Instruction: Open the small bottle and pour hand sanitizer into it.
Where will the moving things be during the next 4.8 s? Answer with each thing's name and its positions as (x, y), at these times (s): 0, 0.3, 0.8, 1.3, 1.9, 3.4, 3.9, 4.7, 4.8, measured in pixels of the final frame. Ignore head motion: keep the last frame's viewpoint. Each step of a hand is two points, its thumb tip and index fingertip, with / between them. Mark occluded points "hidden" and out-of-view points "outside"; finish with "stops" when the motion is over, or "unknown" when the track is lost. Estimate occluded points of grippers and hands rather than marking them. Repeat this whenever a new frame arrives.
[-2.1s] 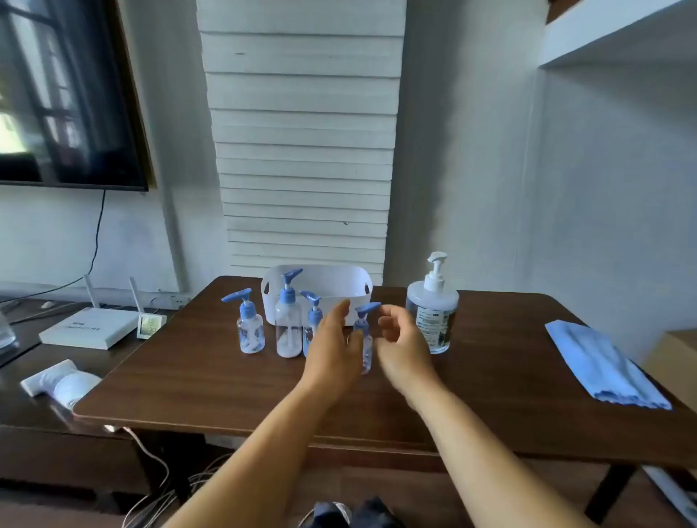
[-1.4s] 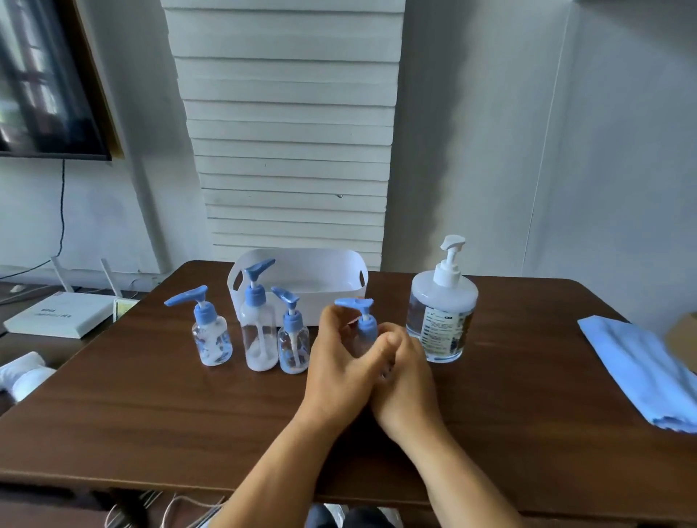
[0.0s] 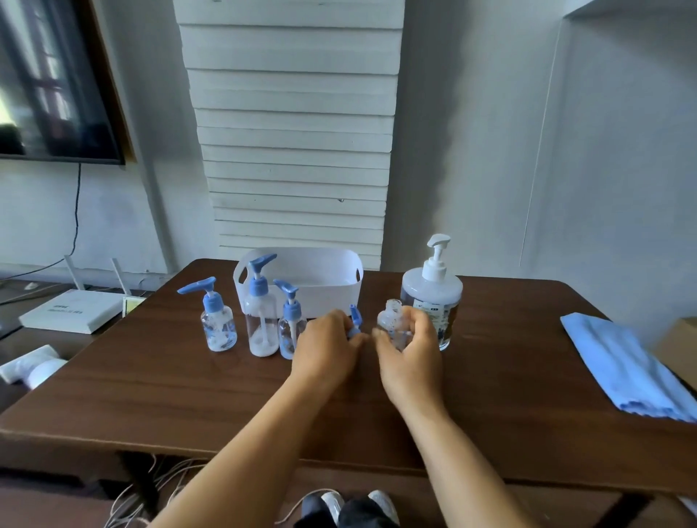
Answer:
small clear plastic bottle: (394, 328) (390, 316) (392, 280) (393, 266) (397, 264) stops
blue pump cap with tube: (354, 328) (363, 327) (386, 325) stops
left hand: (360, 327)/(353, 327) (369, 325)/(380, 311) (408, 287)/(395, 264) (405, 271)/(399, 249) (410, 267)/(407, 248) (408, 269)/(405, 252) (412, 263)/(407, 238) (413, 264)/(408, 241) (412, 269)/(407, 247)
right hand: (374, 326)/(396, 303) (376, 314)/(398, 293) (460, 219)/(453, 217) (425, 221)/(431, 236) (430, 228)/(430, 245) (430, 230)/(433, 248) (432, 224)/(432, 242) (435, 222)/(434, 238) (434, 229)/(433, 247)

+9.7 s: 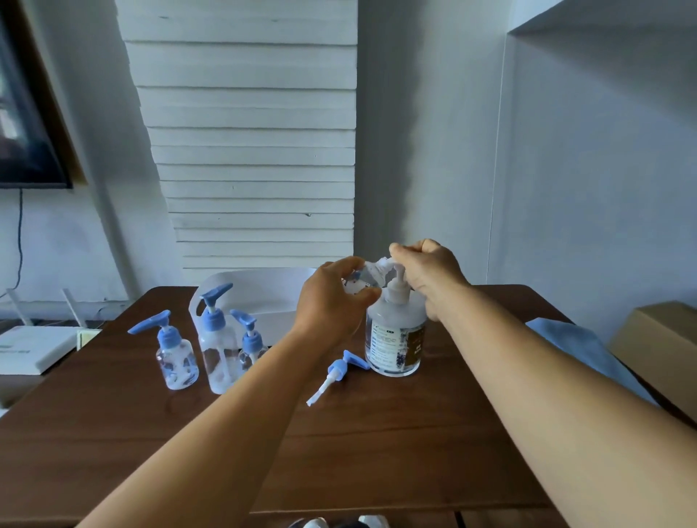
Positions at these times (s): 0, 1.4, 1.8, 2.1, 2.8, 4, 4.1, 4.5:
right hand: (395, 240)/(399, 253) (391, 249)/(398, 267) (390, 244)/(397, 262) (391, 250)/(398, 269) (394, 250)/(403, 271) (394, 248)/(402, 268) (397, 239)/(403, 258) (397, 242)/(402, 261)

